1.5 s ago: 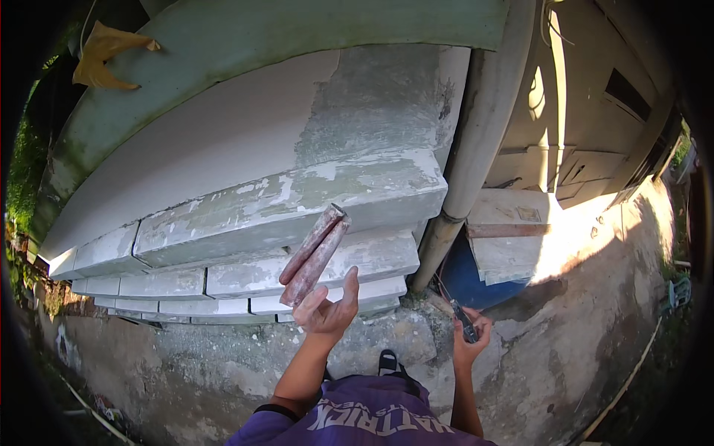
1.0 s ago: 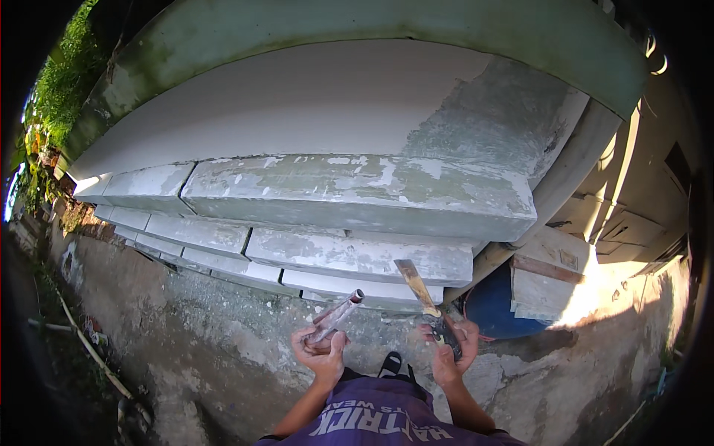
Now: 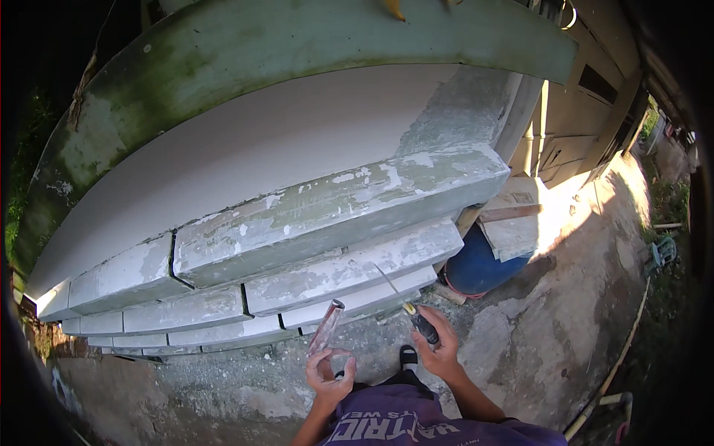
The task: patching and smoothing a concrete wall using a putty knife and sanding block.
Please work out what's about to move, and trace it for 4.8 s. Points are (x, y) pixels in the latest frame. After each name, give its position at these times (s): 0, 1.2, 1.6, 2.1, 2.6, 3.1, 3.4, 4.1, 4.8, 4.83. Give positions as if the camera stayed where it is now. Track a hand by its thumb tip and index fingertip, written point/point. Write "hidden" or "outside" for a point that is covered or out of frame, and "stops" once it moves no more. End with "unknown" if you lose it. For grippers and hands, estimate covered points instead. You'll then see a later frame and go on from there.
rusty putty knife with black and yellow handle: (407, 306) (490, 187) (479, 134) (481, 113) (477, 114) (478, 109) (471, 122) (467, 129) stops
folded reddish sandpaper: (326, 327) (337, 293) (345, 268) (341, 263) stops
left hand: (354, 359)/(328, 350) (353, 314)/(345, 305) (352, 290)/(360, 278) (347, 284)/(350, 272) (347, 285)/(347, 276) (347, 285)/(348, 277) (347, 283)/(350, 276) stops
right hand: (413, 335)/(414, 310) (481, 223)/(497, 191) (473, 164)/(485, 129) (473, 143)/(487, 111) (473, 137)/(482, 110) (475, 126)/(485, 102) (468, 145)/(477, 119) (462, 154)/(471, 127) stops

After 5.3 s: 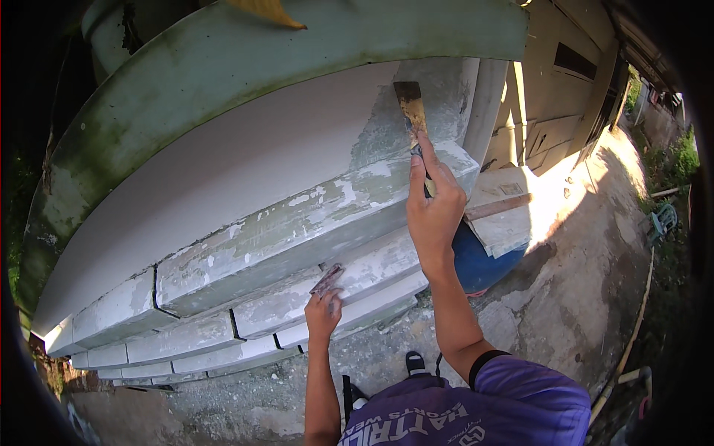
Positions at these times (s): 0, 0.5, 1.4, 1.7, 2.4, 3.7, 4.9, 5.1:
rusty putty knife with black and yellow handle: (417, 137) (421, 129) (419, 129) (417, 137) (419, 133) (434, 226) (468, 262) (493, 259)
folded reddish sandpaper: (327, 280) (328, 279) (327, 280) (328, 279) (327, 281) (328, 280) (306, 221) (389, 176)
left hand: (336, 299)/(338, 290) (337, 299)/(339, 291) (337, 299)/(340, 291) (336, 298)/(340, 290) (337, 299)/(341, 292) (337, 299)/(339, 292) (392, 212)/(352, 192) (453, 191)/(424, 165)
right hand: (417, 159)/(421, 131) (417, 155)/(423, 127) (417, 154)/(425, 126) (415, 159)/(423, 129) (418, 156)/(426, 126) (433, 256)/(445, 223) (475, 285)/(478, 261) (495, 280)/(501, 255)

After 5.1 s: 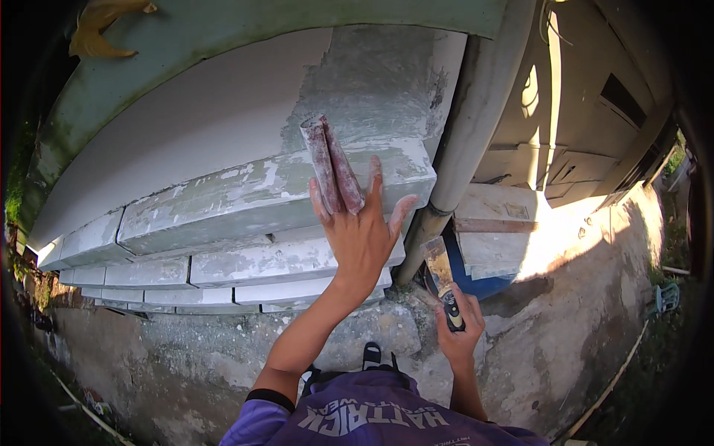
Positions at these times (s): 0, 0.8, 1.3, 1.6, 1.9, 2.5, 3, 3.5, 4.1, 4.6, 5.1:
rusty putty knife with black and yellow handle: (444, 287) (470, 269) (402, 230) (373, 240) (363, 245) (335, 298) (363, 318) (410, 242) (387, 134) (390, 126) (420, 138)
folded reddish sandpaper: (331, 165) (306, 305) (264, 336) (252, 329) (233, 314) (228, 301) (243, 296) (257, 299) (246, 295) (238, 302) (231, 307)
left hand: (406, 198)/(376, 161) (343, 323)/(337, 320) (299, 346)/(293, 344) (283, 345)/(278, 345) (261, 330)/(257, 319) (256, 323)/(248, 322) (264, 326)/(262, 320) (280, 319)/(284, 314) (272, 310)/(273, 302) (263, 319)/(264, 312) (255, 325)/(256, 319)
right hand: (439, 310)/(453, 286) (458, 291)/(481, 269) (403, 271)/(439, 237) (374, 279)/(399, 254) (349, 282)/(374, 258) (316, 326)/(345, 311) (340, 343)/(370, 330) (399, 280)/(426, 254) (398, 151)/(410, 133) (402, 143)/(418, 131) (426, 159)/(438, 155)

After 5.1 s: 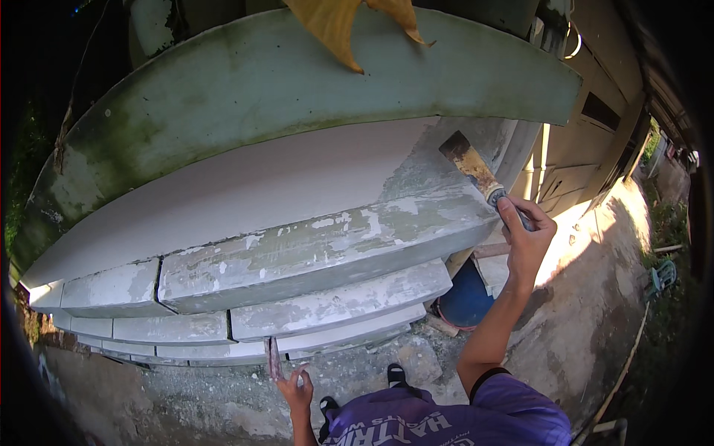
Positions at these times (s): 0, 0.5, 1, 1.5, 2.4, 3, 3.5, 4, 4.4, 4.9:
rusty putty knife with black and yellow handle: (490, 186) (468, 176) (456, 178) (456, 172) (458, 168) (469, 155) (453, 173) (455, 166) (455, 162) (460, 155)
folded reddish sandpaper: (272, 358) (262, 358) (262, 348) (276, 323) (278, 325) (281, 324) (282, 326) (282, 326) (282, 323) (283, 318)
left hand: (300, 373)/(302, 367) (287, 374)/(289, 369) (290, 367)/(292, 360) (303, 339)/(303, 331) (310, 343)/(306, 332) stops
right hand: (498, 203)/(502, 199) (482, 200)/(477, 194) (465, 199)/(467, 190) (447, 194)/(468, 169) (445, 187)/(469, 165) (461, 167)/(481, 149) (445, 192)/(462, 169) (447, 183)/(467, 161) (446, 176)/(467, 154) (451, 169)/(472, 148)

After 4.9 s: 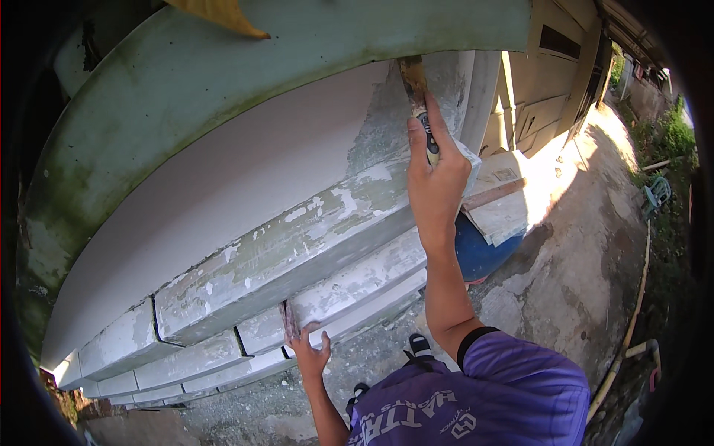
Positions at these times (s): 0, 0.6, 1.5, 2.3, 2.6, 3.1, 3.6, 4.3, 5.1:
rusty putty knife with black and yellow handle: (419, 107) (418, 128) (426, 113) (421, 99) (428, 124) (425, 99) (418, 96) (421, 101) (431, 101)
right hand: (414, 123)/(431, 97) (411, 147)/(426, 119) (424, 127)/(438, 103) (412, 111)/(429, 94) (428, 139)/(441, 112) (418, 112)/(434, 88) (414, 114)/(430, 91) (413, 119)/(429, 95) (427, 114)/(440, 90)

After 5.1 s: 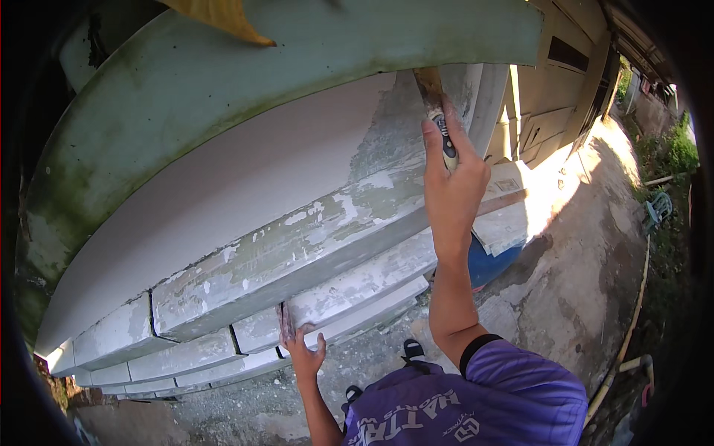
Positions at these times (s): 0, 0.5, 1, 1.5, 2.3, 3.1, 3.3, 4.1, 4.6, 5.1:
rusty putty knife with black and yellow handle: (435, 113) (435, 116) (444, 133) (483, 273) (420, 302) (468, 287) (493, 293) (468, 326) (462, 258) (425, 150)
folded reddish sandpaper: (286, 322) (283, 320) (285, 318) (299, 352) (296, 346) (339, 225) (405, 174) (310, 352) (280, 369) (293, 364)
left hand: (320, 339)/(310, 329) (319, 338)/(308, 328) (320, 341)/(308, 328) (328, 374)/(322, 364) (337, 354)/(331, 348) (422, 230)/(392, 199) (462, 206)/(440, 177) (350, 376)/(343, 356) (320, 386)/(310, 372) (331, 373)/(323, 362)
right hand: (430, 126)/(445, 103) (432, 131)/(446, 110) (441, 157)/(453, 131) (467, 291)/(479, 269) (422, 320)/(427, 297) (467, 305)/(471, 284) (486, 311)/(495, 289) (476, 337)/(476, 328) (449, 294)/(472, 261) (428, 180)/(440, 150)

